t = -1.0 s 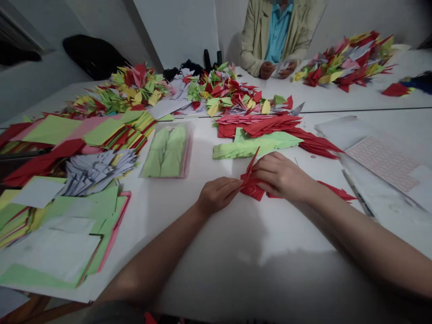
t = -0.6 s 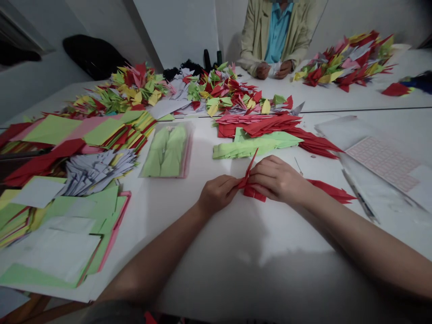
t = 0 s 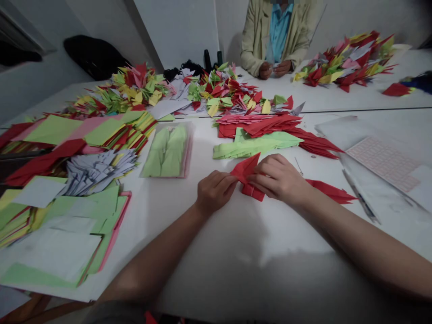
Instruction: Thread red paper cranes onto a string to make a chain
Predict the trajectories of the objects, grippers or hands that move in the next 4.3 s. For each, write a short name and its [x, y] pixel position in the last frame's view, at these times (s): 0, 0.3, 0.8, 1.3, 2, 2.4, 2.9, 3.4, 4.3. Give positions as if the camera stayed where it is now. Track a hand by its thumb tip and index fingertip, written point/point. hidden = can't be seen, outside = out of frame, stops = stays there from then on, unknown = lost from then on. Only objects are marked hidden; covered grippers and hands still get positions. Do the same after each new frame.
red paper crane: [245, 169] [249, 168] [238, 162] [244, 167] [242, 166] [241, 173] [240, 173] [242, 170] [243, 176]
left hand: [235, 182]/[236, 180] [234, 174]/[234, 184] [227, 171]/[224, 175] [236, 178]/[229, 180] [236, 177]/[236, 177] [234, 176]/[235, 176] [236, 176]/[233, 173] [232, 178]/[232, 171] [236, 179]/[234, 184]
right hand: [254, 181]/[250, 179] [253, 179]/[255, 184] [256, 173]/[259, 156] [250, 170]/[256, 150] [250, 172]/[260, 148] [248, 175]/[251, 174] [252, 172]/[252, 170] [254, 173]/[263, 165] [258, 171]/[255, 171]

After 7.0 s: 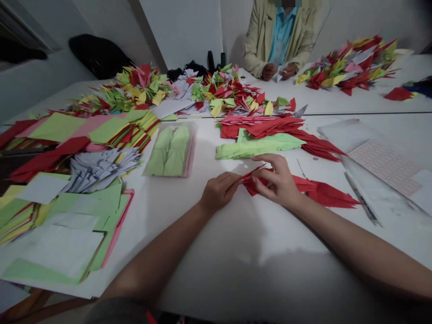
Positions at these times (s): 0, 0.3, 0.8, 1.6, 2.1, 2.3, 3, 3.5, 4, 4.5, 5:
red paper crane: [248, 175] [247, 172] [245, 174] [247, 174] [247, 176] [247, 175] [244, 179] [246, 180] [244, 181] [248, 172] [244, 167]
left hand: [239, 182]/[243, 180] [233, 177]/[235, 178] [242, 182]/[240, 179] [243, 182]/[239, 185] [243, 179]/[239, 187] [241, 178]/[238, 183] [238, 182]/[244, 177] [241, 186]/[247, 178] [243, 184]/[243, 178] [235, 181]/[242, 175] [236, 176]/[238, 173]
right hand: [255, 179]/[254, 179] [266, 165]/[263, 164] [253, 176]/[253, 177] [250, 177]/[247, 182] unknown

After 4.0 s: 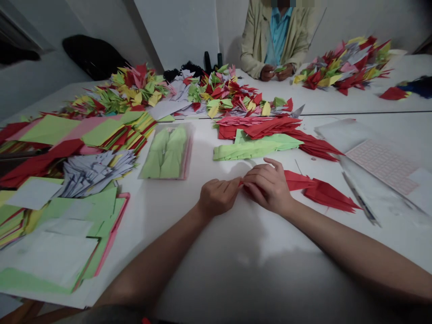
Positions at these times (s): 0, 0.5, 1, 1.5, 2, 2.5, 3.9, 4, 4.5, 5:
red paper crane: [242, 183] [246, 174] [242, 168] [242, 184] [246, 180] [247, 184] [241, 181] [241, 181] [238, 185] [238, 182]
left hand: [241, 186]/[241, 180] [233, 184]/[240, 177] [234, 178]/[236, 175] [232, 182]/[238, 177] [242, 187]/[241, 176] [240, 191]/[242, 166] [241, 187]/[244, 177] [242, 186]/[243, 182] [238, 179]/[239, 188] [236, 178]/[237, 182]
right hand: [250, 183]/[244, 182] [253, 178]/[253, 171] [256, 177]/[256, 173] [253, 189]/[248, 177] [246, 182]/[247, 181] [250, 185]/[247, 184] [253, 187]/[253, 189] [251, 187]/[249, 184] [256, 177]/[256, 164] [254, 177]/[253, 171]

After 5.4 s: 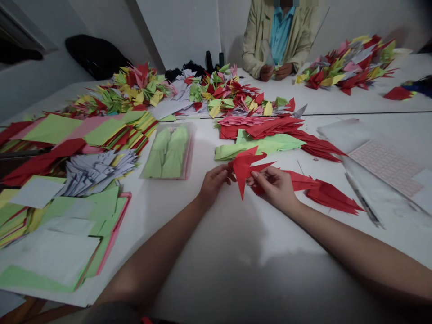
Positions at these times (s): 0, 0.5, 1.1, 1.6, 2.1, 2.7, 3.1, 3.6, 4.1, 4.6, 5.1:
red paper crane: [245, 167] [245, 173] [244, 173] [246, 172] [243, 170] [240, 167] [242, 178] [239, 184] [245, 174] [255, 165] [252, 167]
left hand: [230, 173]/[235, 167] [242, 187]/[241, 187] [243, 190]/[242, 190] [242, 187]/[242, 182] [240, 184]/[240, 178] [239, 181]/[237, 177] [235, 185]/[240, 180] [242, 188]/[240, 186] [244, 186]/[238, 186] [253, 177]/[248, 169] [252, 173]/[244, 179]
right hand: [254, 175]/[255, 181] [247, 186]/[251, 189] [249, 186]/[256, 189] [250, 183]/[252, 186] [265, 163]/[264, 168] [268, 165]/[263, 165] [252, 181]/[253, 180] [254, 184]/[252, 181] [246, 183]/[252, 185] [256, 175]/[253, 173] [254, 178]/[253, 174]

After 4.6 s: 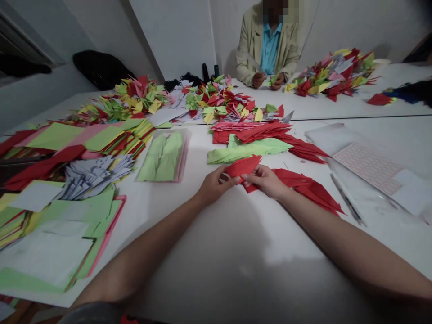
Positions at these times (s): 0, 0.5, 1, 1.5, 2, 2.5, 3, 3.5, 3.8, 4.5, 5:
red paper crane: [242, 168] [240, 170] [239, 175] [240, 173] [241, 172] [243, 174] [247, 182] [246, 182] [245, 179] [240, 165] [240, 173]
left hand: [240, 179]/[237, 171] [240, 175]/[234, 181] [235, 171]/[233, 184] [238, 174]/[235, 179] [241, 178]/[240, 181] [241, 181]/[240, 179] [241, 182]/[243, 182] [240, 183]/[244, 181] [241, 182]/[245, 180] [233, 171]/[232, 168] [235, 177]/[240, 172]
right hand: [244, 177]/[242, 176] [241, 180]/[242, 177] [240, 182]/[244, 184] [244, 178]/[245, 180] [245, 178]/[247, 182] [241, 183]/[241, 179] [246, 187]/[238, 178] [244, 188]/[244, 177] [243, 185]/[240, 168] [247, 171]/[253, 155] [246, 176]/[242, 173]

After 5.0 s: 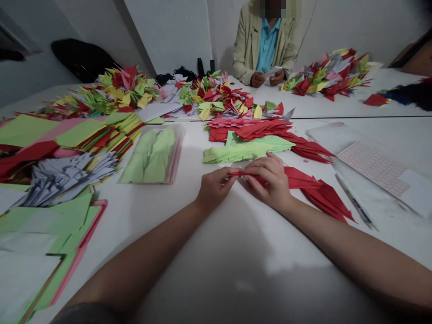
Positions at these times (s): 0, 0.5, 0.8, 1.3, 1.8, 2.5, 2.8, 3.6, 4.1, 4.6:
left hand: [236, 178]/[240, 173] [239, 180]/[244, 176] [240, 181]/[245, 179] [238, 179]/[243, 174] [237, 178]/[243, 172] [236, 179]/[243, 173] [238, 182]/[244, 179] [237, 185]/[244, 181] [231, 177]/[238, 172] [237, 181]/[240, 174]
right hand: [248, 177]/[243, 173] [247, 179]/[243, 177] [249, 178]/[244, 177] [248, 178]/[247, 177] [249, 180]/[246, 178] [248, 181]/[246, 178] [245, 184]/[244, 183] [249, 184]/[246, 183] [256, 177]/[255, 173] [250, 178]/[248, 173]

